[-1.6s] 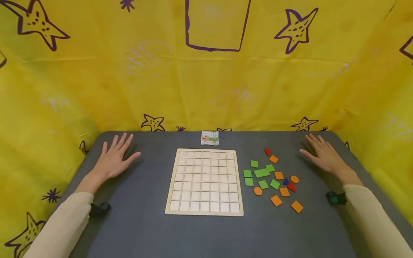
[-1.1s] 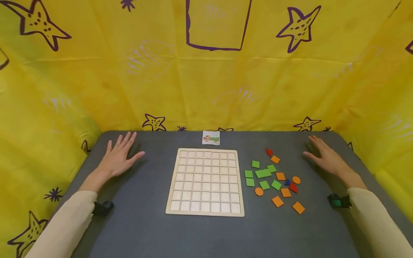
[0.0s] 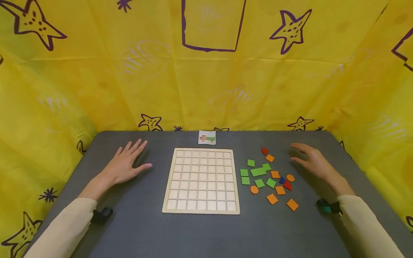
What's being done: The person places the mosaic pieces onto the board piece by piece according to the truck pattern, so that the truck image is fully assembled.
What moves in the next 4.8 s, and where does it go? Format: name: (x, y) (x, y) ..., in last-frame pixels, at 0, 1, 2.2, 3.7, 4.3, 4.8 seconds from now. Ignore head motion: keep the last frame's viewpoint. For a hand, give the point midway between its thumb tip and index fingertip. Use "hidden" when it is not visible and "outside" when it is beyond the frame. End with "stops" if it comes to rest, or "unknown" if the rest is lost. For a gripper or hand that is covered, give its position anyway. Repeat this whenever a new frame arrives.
right hand: (291, 153) (280, 160) (263, 180) (256, 185) stops

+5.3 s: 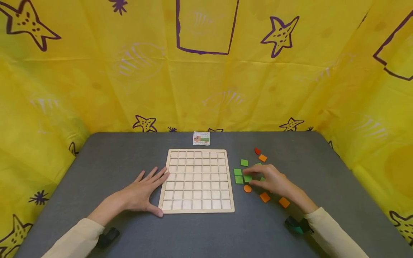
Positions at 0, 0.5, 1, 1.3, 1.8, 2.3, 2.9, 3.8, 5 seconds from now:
green square tile: (248, 178) (242, 176) (236, 177) (232, 178) (227, 179) (225, 178) stops
right hand: (245, 180) (239, 178) (232, 179) (228, 180) (223, 181) (220, 180) (219, 180) (223, 179) (236, 182)

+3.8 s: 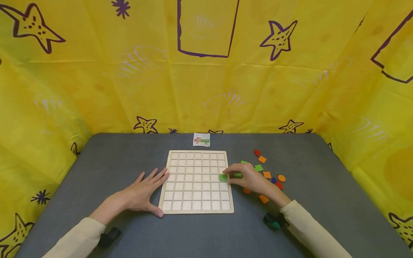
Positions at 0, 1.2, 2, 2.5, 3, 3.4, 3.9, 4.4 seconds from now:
green square tile: (238, 181) (238, 181) (238, 182) (238, 181) (237, 180) (235, 179) (229, 182) (226, 185)
right hand: (223, 180) (236, 183) (233, 184) (233, 183) (232, 182) (230, 181) (224, 184) (221, 188)

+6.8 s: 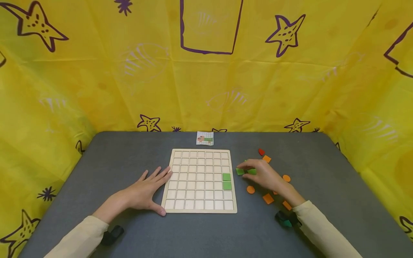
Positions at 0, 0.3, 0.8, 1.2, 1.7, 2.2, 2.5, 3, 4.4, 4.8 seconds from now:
green square tile: (240, 172) (240, 171) (239, 171) (240, 171) (239, 170) (233, 170) (228, 171) (223, 174) (217, 177) (217, 177)
right hand: (238, 174) (237, 172) (236, 173) (236, 173) (235, 172) (229, 172) (224, 173) (218, 176) (212, 180) (212, 180)

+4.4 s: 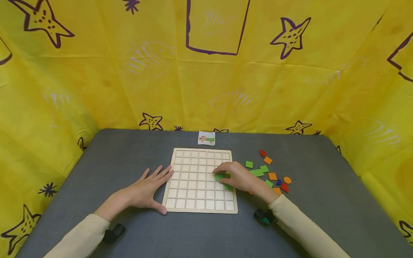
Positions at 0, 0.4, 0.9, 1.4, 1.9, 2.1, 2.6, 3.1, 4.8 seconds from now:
green square tile: (249, 164) (249, 164) (249, 164) (249, 164) (249, 164) (249, 164) (249, 165) (249, 164) (237, 172)
right hand: (213, 180) (214, 180) (221, 175) (229, 172) (237, 169) (240, 167) (245, 166) (247, 165) (234, 173)

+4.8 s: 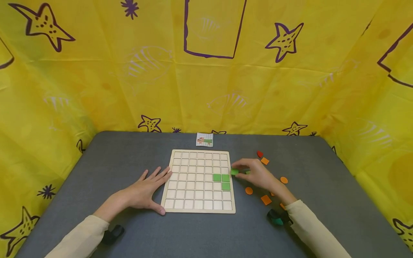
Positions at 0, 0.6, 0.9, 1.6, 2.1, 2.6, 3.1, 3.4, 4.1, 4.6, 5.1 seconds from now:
green square tile: (234, 172) (228, 178) (225, 180) (219, 184) stops
right hand: (231, 173) (224, 181) (221, 183) (215, 187) (212, 190) (215, 188) (221, 183) (225, 181) (235, 177) (244, 176) (245, 175)

